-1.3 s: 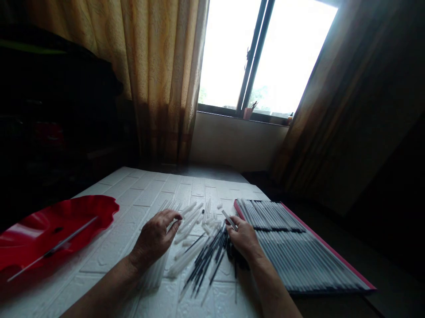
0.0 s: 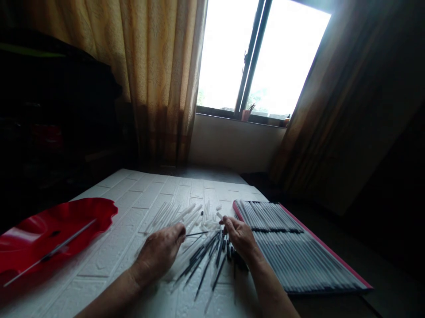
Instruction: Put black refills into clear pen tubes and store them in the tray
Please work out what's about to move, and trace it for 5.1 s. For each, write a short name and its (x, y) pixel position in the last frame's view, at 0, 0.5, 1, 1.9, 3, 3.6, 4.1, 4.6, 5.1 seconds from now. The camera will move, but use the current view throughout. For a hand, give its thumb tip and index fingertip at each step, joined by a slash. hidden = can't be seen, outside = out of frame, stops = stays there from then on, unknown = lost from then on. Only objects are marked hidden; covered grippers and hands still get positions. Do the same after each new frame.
clear pen tube: (222, 219) (211, 225) (198, 235) (197, 234) (188, 227) (188, 226) (191, 226) (189, 225) (185, 219)
black pen refill: (193, 234) (178, 214) (174, 216) (186, 219) hidden hidden hidden hidden hidden
left hand: (181, 237)/(183, 240) (186, 222)/(184, 226) (186, 220)/(181, 223) (190, 228)/(194, 224) (194, 230)/(194, 234) (190, 227)/(192, 234) (191, 231)/(190, 237) (188, 230)/(189, 235) (184, 224)/(185, 229)
right hand: (224, 217)/(220, 226) (213, 225)/(211, 234) (200, 237)/(199, 246) (197, 235)/(190, 240) (217, 222)/(213, 219) (226, 225)/(221, 218) (217, 225)/(213, 223) (220, 224)/(216, 218) (204, 211)/(203, 213)

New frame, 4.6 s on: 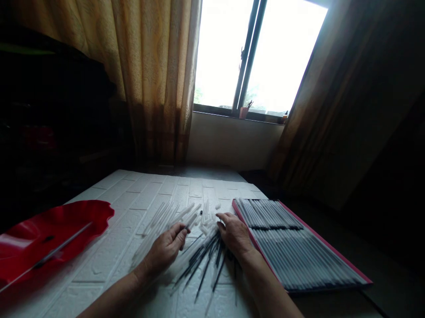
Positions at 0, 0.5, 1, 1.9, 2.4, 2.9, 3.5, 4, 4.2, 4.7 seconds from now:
clear pen tube: (188, 226) (184, 219) (187, 225) (191, 230) (191, 231) (192, 234) (191, 231) (192, 236) (193, 234) (192, 231)
small black end plug: (201, 212) (202, 211) (204, 210) (202, 223) (202, 226) stops
left hand: (187, 231)/(188, 236) (183, 225)/(184, 230) (183, 231)/(186, 231) (185, 236)/(189, 233) stops
right hand: (219, 223)/(216, 217) (203, 211)/(202, 213) (203, 212)/(201, 213) (201, 226)/(200, 225) (202, 229)/(198, 227) (202, 224)/(204, 240) (202, 228)/(202, 226) (202, 225)/(208, 240) (203, 222)/(206, 237) (202, 228)/(202, 230)

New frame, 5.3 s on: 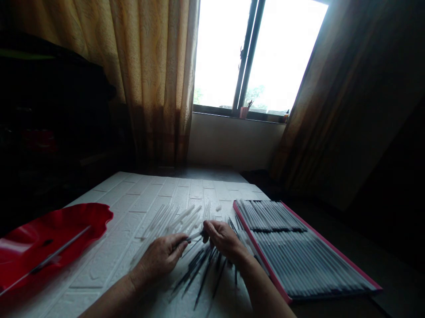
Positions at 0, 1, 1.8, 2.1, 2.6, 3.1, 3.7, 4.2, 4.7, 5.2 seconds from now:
clear pen tube: (192, 237) (192, 235) (190, 226) (189, 223) (164, 234) (172, 225) (180, 233) (187, 234) (187, 236) (186, 239)
small black end plug: (203, 232) (202, 231) (211, 218) (210, 221) (163, 258) hidden hidden hidden hidden hidden
clear pen cap: hidden hidden hidden hidden hidden hidden (206, 223) (199, 229) (195, 235) (192, 238)
left hand: (186, 242)/(190, 242) (185, 242)/(189, 242) (182, 232)/(183, 229) (181, 226)/(180, 222) (168, 214)/(170, 222) (177, 222)/(177, 229) (183, 235)/(187, 232) (185, 238)/(188, 238) (184, 241)/(186, 242) (181, 243)/(181, 248)
right hand: (202, 223)/(204, 239) (201, 230)/(202, 235) (212, 214)/(211, 218) (209, 219)/(208, 220) (212, 217)/(211, 218) (220, 225)/(215, 221) (207, 224)/(204, 222) (202, 231)/(196, 229) (197, 235)/(190, 235) (194, 238)/(188, 247)

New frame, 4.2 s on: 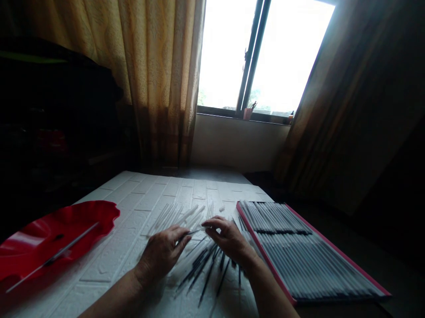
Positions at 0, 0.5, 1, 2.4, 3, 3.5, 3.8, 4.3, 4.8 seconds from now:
clear pen tube: (191, 232) (191, 235) (190, 238) (234, 217) (270, 240) hidden hidden hidden hidden
clear pen cap: (203, 228) (199, 234) (196, 237) (244, 200) hidden hidden hidden hidden hidden
left hand: (189, 236)/(192, 236) (188, 239)/(191, 241) (186, 242)/(185, 247) (190, 237)/(192, 235) (188, 236)/(190, 236) (185, 230)/(186, 231) (184, 229)/(186, 231) (179, 225)/(182, 224) (178, 225)/(182, 224)
right hand: (206, 230)/(200, 228) (201, 234)/(194, 234) (198, 237)/(192, 245) (240, 204)/(236, 203) (264, 236)/(255, 223) (263, 237)/(256, 226) (251, 229)/(247, 229) (198, 254)/(192, 254) (194, 249)/(188, 243)

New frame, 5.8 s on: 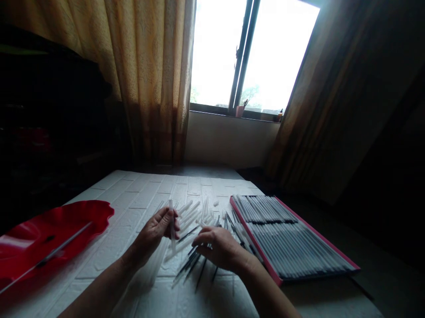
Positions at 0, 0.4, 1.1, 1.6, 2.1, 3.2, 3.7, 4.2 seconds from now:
clear pen tube: (172, 226) (178, 217) (177, 222) (181, 225) (186, 229) (185, 223) (185, 229) (186, 229)
black pen refill: hidden hidden hidden (203, 226) (216, 215) hidden hidden hidden
left hand: (175, 211)/(178, 219) (180, 217)/(181, 224) (182, 222)/(184, 226) (184, 226)/(185, 224) (188, 232)/(191, 230) (188, 227)/(188, 227) (189, 232)/(189, 233) (188, 233)/(189, 234)
right hand: (196, 249)/(190, 250) (196, 258)/(194, 261) (193, 253)/(196, 259) (207, 224)/(205, 227) (216, 214)/(217, 216) (227, 233)/(223, 236) (222, 240)/(222, 245) (211, 215)/(208, 220)

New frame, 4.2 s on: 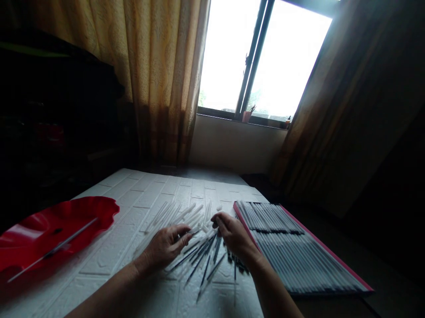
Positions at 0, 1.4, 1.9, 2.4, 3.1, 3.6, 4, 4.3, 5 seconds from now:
small black end plug: (213, 219) (201, 231) (201, 233) (203, 234) (202, 234) (202, 234) (201, 234) (202, 233) (208, 230)
right hand: (215, 219)/(211, 224) (202, 234)/(199, 233) (201, 235)/(199, 236) (204, 231)/(204, 242) (204, 234)/(203, 241) (204, 235)/(202, 240) (203, 237)/(201, 239) (205, 237)/(202, 235) (209, 229)/(207, 228)

